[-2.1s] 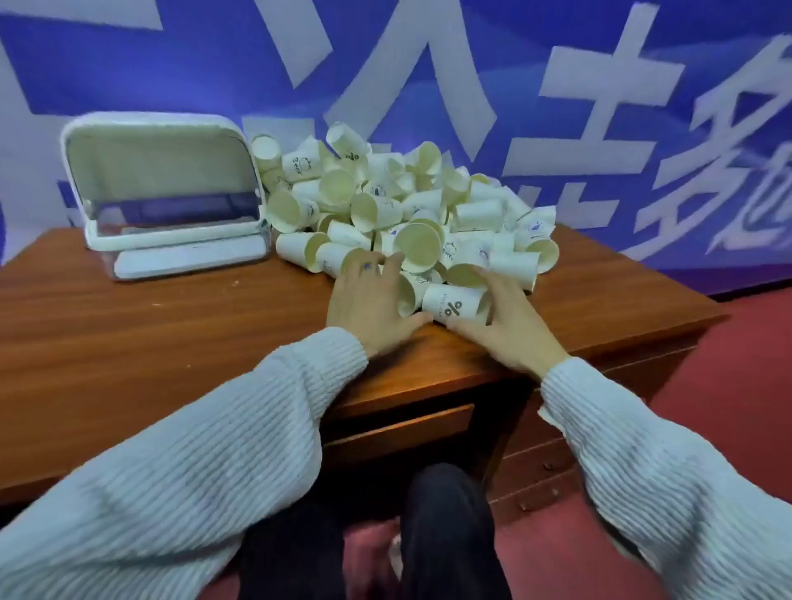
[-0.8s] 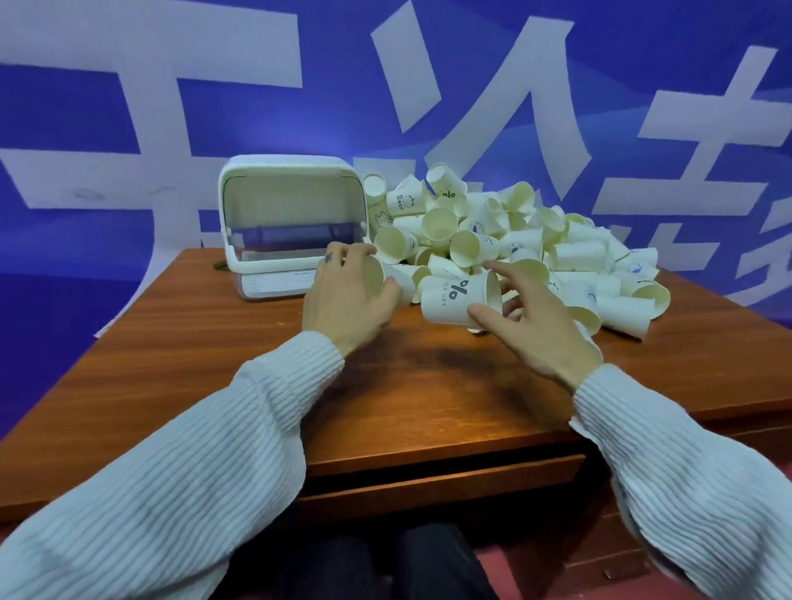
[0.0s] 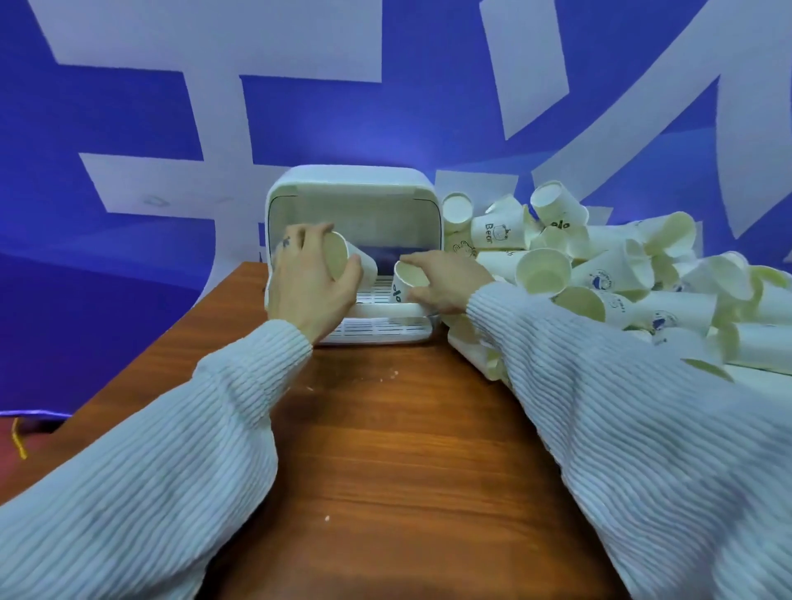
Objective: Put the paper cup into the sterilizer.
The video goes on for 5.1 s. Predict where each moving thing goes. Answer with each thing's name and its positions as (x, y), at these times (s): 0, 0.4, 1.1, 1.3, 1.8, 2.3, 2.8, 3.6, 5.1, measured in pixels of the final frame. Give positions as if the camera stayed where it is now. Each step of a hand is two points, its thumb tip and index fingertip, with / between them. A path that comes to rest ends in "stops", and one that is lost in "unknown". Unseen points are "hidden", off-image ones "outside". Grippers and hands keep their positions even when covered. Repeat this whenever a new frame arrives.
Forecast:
white paper cup: (350, 261) (397, 239) (397, 281) (397, 281) (397, 281) (397, 281) (397, 281) hidden hidden
white paper cup with black print: hidden hidden (670, 496) (670, 496) (682, 509) (681, 436) (450, 235) (394, 279) hidden
white paper cup with blue logo: hidden hidden (604, 422) (604, 422) (628, 425) (580, 332) (338, 226) (360, 231) hidden
white paper cup with percent sign: (476, 350) (476, 350) (476, 350) (476, 350) (476, 350) (476, 350) (476, 350) (476, 350) (433, 276)
white paper cup with smiley print: (538, 385) (538, 385) (538, 385) (538, 385) (538, 385) (538, 385) (538, 385) hidden (525, 308)
left hand: (352, 256)/(329, 227) (401, 232)/(388, 206) (456, 294)/(466, 265) (472, 366)/(507, 333) (612, 475)/(612, 393) (579, 367)/(548, 299) (342, 232)/(307, 193) (363, 231)/(344, 191) (441, 310)/(422, 246)
right hand: (406, 289)/(402, 254) (437, 276)/(437, 255) (525, 286)/(517, 271) (593, 362)/(565, 351) (716, 545)/(642, 441) (681, 474)/(653, 353) (441, 239)/(475, 200) (388, 281)/(415, 239) (536, 317)/(563, 267)

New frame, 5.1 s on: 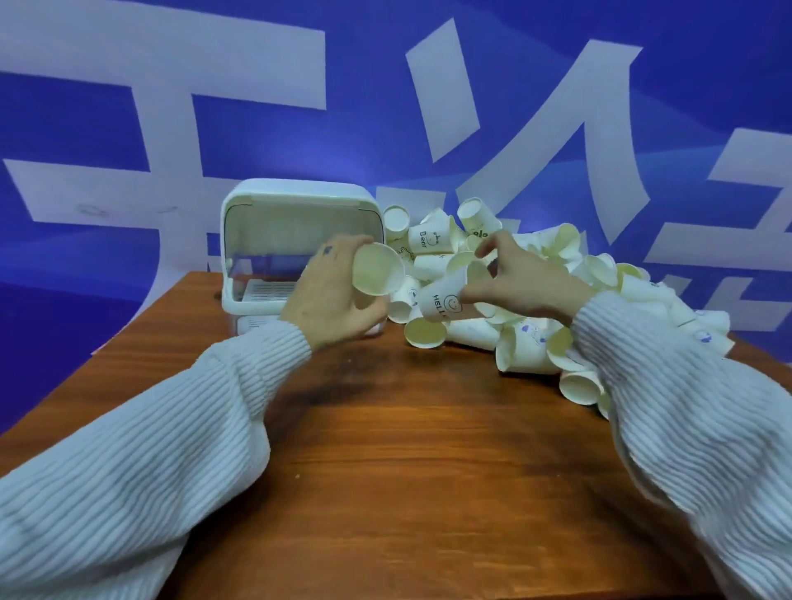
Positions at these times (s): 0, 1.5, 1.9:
white paper cup with percent sign: (377, 271) (346, 267) hidden
left hand: (386, 296)/(367, 245) (362, 265)/(333, 249) (389, 277)/(377, 253)
right hand: (458, 297)/(477, 260) (399, 263)/(392, 218) (453, 275)/(440, 261)

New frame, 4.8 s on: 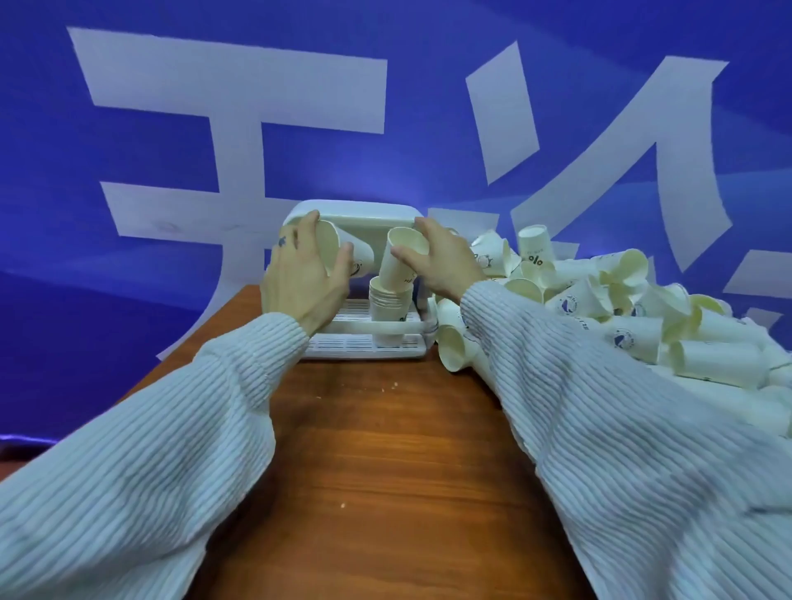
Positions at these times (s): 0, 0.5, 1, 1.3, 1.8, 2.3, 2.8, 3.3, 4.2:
white paper cup with blue logo: (344, 250) (354, 244) (399, 288) (394, 286) (386, 284) (386, 284) (386, 284) hidden hidden
white paper cup: (402, 257) (390, 287) hidden hidden hidden hidden hidden hidden hidden
white paper cup with blue logo: (503, 373) (503, 373) (503, 373) (503, 373) (495, 367) (492, 311) (391, 237) (384, 266) hidden
white paper cup with blue logo: (455, 349) (455, 349) (455, 349) (455, 349) (445, 313) (432, 264) (335, 247) (330, 255) (387, 254)
left hand: (344, 243)/(312, 214) (355, 238)/(333, 207) (414, 288)/(402, 270) (441, 311)/(431, 278) (467, 364)/(464, 329) (434, 284)/(412, 249) (337, 253)/(306, 219) (336, 262)/(305, 229) (394, 258)/(390, 234)
right hand: (393, 246)/(415, 222) (378, 276)/(407, 239) (444, 267)/(460, 243) (483, 304)/(486, 297) (484, 373)/(503, 338) (485, 314)/(506, 265) (383, 246)/(405, 207) (379, 276)/(386, 239) (433, 278)/(428, 227)

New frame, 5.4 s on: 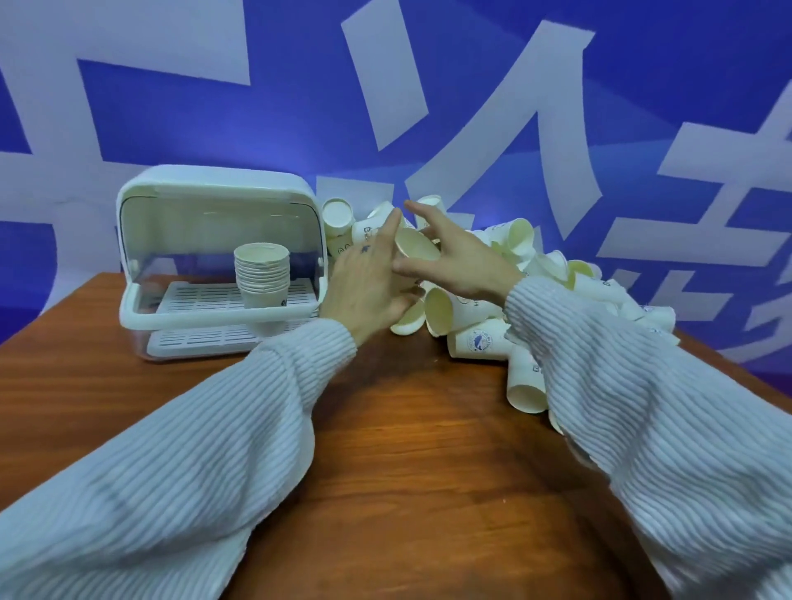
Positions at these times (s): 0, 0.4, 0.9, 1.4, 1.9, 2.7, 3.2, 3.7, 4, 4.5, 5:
white paper cup with black print: (416, 250) (385, 256) (218, 213) (187, 241) (211, 203) (271, 252) stops
white paper cup with blue logo: (458, 312) (448, 315) (333, 216) (251, 251) (258, 257) hidden hidden hidden hidden hidden hidden
white paper cup: hidden hidden hidden hidden hidden (573, 402) (573, 402) (585, 421) (599, 392) (426, 265) (160, 203)
white paper cup: hidden hidden hidden hidden hidden hidden (638, 408) (642, 410) (658, 390) (501, 306) (290, 219)
left hand: (420, 294)/(390, 212) (396, 284)/(361, 208) (242, 224)/(168, 183) (199, 253)/(127, 202) (216, 210)/(158, 168) (383, 286)/(367, 247) (558, 413)/(571, 356) (549, 414)/(622, 400) (585, 419)/(610, 362) (441, 295)/(413, 234) (187, 212)/(121, 169)
right hand: (395, 257)/(407, 203) (456, 341)/(422, 286) (334, 243)/(350, 178) (249, 258)/(254, 219) (266, 279)/(264, 200) (447, 278)/(441, 233) (626, 421)/(602, 362) (650, 449)/(665, 379) (668, 433)/(685, 361) (510, 340)/(524, 278) (297, 240)/(307, 177)

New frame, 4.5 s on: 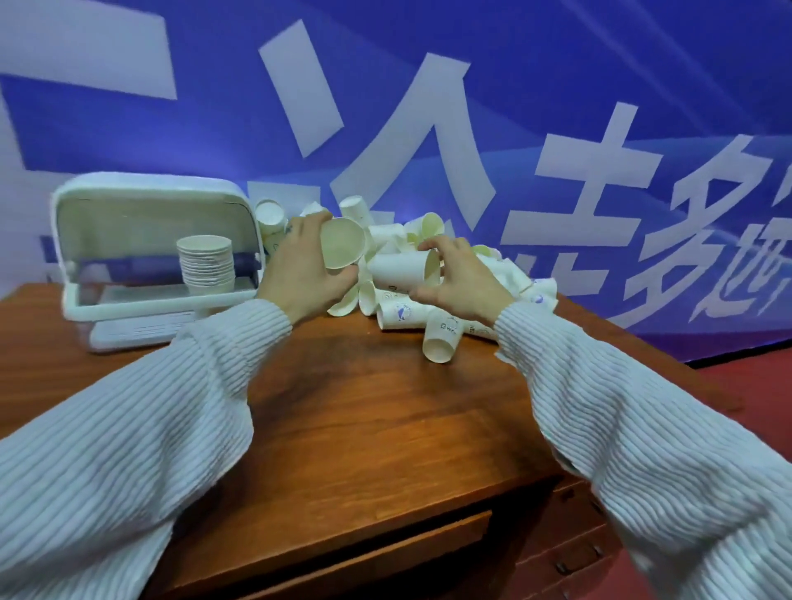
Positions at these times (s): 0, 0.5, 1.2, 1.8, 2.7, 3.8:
white paper cup: (343, 244) (102, 199) (131, 200) (207, 241) stops
white paper cup: (403, 271) (224, 211) (201, 242) hidden hidden hidden
white paper cup: hidden hidden hidden hidden (535, 325) (540, 310)
left hand: (355, 264)/(329, 218) (130, 206)/(63, 170) (153, 206)/(100, 171) (233, 250)/(191, 224) (465, 332)/(438, 299) (449, 334)/(430, 295)
right hand: (413, 296)/(420, 249) (232, 229)/(236, 176) (214, 268)/(199, 210) (277, 265)/(261, 213) (523, 298)/(529, 284) (540, 292)/(559, 271)

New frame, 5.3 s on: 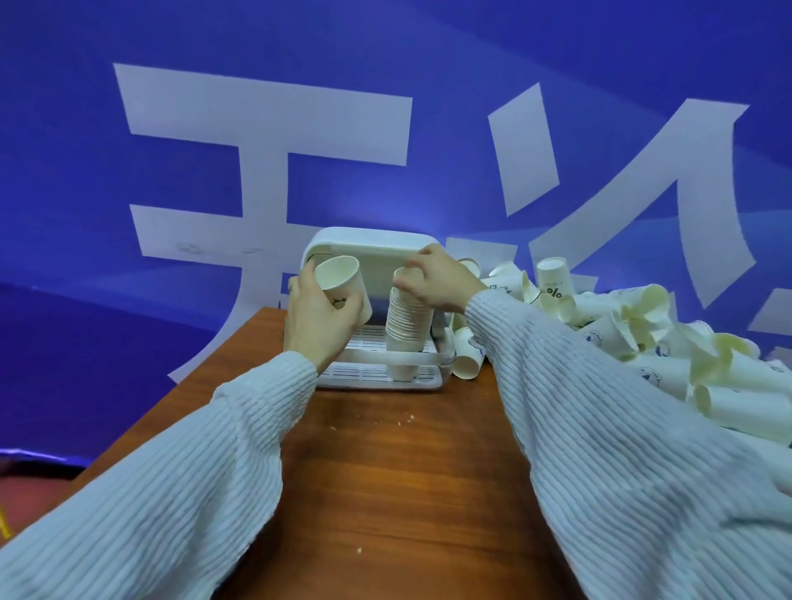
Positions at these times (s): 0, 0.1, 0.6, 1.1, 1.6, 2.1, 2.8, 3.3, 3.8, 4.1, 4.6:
white paper cup with black print: (343, 287) (344, 284) (379, 251) (412, 296) (417, 295) (417, 295) (417, 295) (417, 295) (417, 295) hidden hidden
white paper cup with cartoon drawing: (769, 464) (769, 464) (769, 464) (769, 464) (769, 464) (769, 464) (636, 433) (597, 415) (459, 262) (421, 269) (413, 290)
white paper cup with blue logo: (613, 409) (613, 409) (613, 409) (613, 409) (613, 409) (605, 416) (594, 428) (517, 362) (384, 273) (365, 271) (391, 241)
left hand: (359, 291)/(321, 257) (358, 287)/(324, 254) (388, 258)/(353, 221) (414, 287)/(395, 276) (478, 305)/(465, 289) (624, 433)/(623, 395) (593, 450)/(587, 397) (541, 386)/(506, 343) (404, 285)/(352, 241) (383, 284)/(342, 242) (405, 253)/(368, 213)
right hand: (395, 275)/(405, 268) (395, 282)/(404, 252) (392, 299)/(427, 260) (404, 325)/(439, 256) (566, 342)/(568, 306) (718, 411)/(705, 396) (659, 433)/(676, 415) (631, 410)/(632, 386) (485, 262)/(481, 254) (440, 261)/(427, 257) (443, 282)/(425, 262)

